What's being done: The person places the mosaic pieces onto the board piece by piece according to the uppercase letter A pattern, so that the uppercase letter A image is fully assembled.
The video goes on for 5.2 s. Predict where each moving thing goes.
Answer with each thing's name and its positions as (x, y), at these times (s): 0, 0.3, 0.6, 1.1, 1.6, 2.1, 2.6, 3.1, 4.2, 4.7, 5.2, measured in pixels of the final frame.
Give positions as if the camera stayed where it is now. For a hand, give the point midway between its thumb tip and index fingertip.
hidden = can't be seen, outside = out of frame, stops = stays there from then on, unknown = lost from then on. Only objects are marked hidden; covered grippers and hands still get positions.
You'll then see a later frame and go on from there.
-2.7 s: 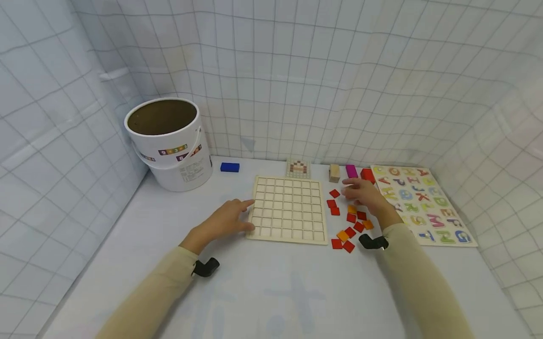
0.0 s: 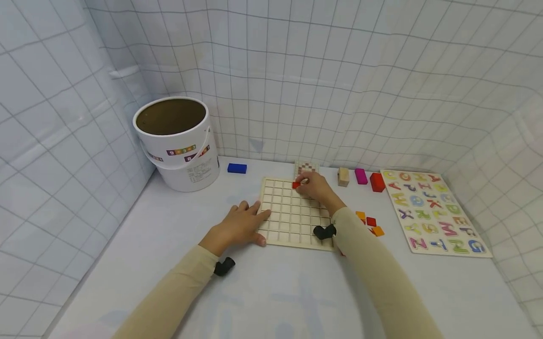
red square mosaic tile: (372, 221) (372, 221) (372, 221) (372, 221) (371, 220) (376, 218) (375, 203) (347, 193) (288, 191) stops
right hand: (288, 185) (300, 181) (347, 189) (367, 212) (357, 217) (363, 214) (360, 200) (336, 192) (279, 191) (281, 189) (339, 199)

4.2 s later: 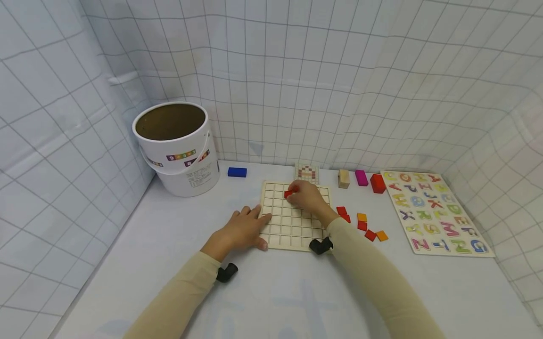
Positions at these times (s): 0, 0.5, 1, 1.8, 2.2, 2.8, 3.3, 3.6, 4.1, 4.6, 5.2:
red square mosaic tile: (341, 210) (341, 210) (341, 210) (341, 209) (341, 208) (341, 194) (301, 194) (282, 200) stops
right hand: (279, 194) (282, 192) (340, 201) (331, 207) (333, 209) (331, 193) (292, 193) (274, 200) (271, 202) (289, 206) (344, 214)

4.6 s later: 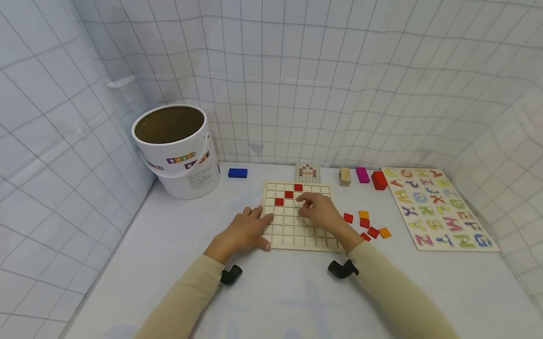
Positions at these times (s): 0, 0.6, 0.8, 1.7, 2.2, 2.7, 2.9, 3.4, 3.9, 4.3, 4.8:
red square mosaic tile: (348, 218) (348, 218) (348, 218) (348, 216) (351, 213) (331, 200) (313, 202) (280, 210) stops
right hand: (290, 206) (346, 212) (342, 213) (338, 217) (337, 213) (320, 199) (303, 201) (274, 211) (271, 210) (275, 217) (354, 228)

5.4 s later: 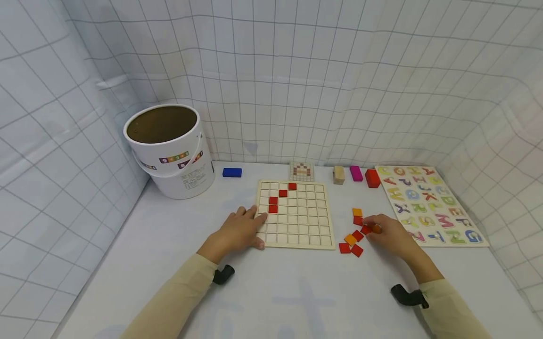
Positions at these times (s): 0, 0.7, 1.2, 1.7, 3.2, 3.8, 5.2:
red square mosaic tile: (366, 230) (369, 219) (315, 209) (278, 216) (273, 218) stops
red square mosaic tile: (357, 220) (357, 220) (357, 220) (357, 220) (357, 220) (358, 220) (345, 193)
right hand: (354, 228) (355, 220) (306, 208) (270, 216) (356, 216) (349, 219) (333, 193)

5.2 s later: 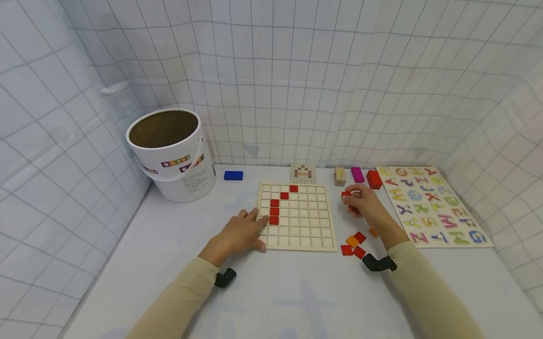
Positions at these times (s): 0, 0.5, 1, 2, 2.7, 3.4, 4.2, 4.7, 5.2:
red square mosaic tile: (346, 194) (307, 193) (302, 196) stops
red square mosaic tile: (360, 237) (360, 237) (360, 237) (360, 237) (361, 235) (332, 203) (313, 203) stops
right hand: (334, 194) (297, 194) (295, 194) (349, 235) (350, 236) (324, 204) (306, 204) (328, 213) (351, 248)

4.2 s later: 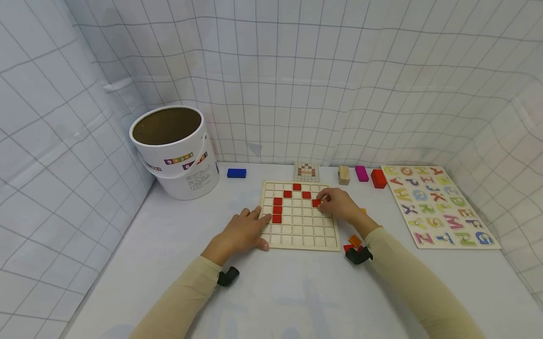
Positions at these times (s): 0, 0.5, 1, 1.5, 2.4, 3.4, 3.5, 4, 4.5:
red square mosaic tile: (363, 252) (363, 252) (363, 252) (362, 251) (367, 228) (319, 210) stops
right hand: (309, 203) (331, 213) (355, 249) (351, 251) (353, 227) (311, 210) (310, 211) (313, 211) (340, 236)

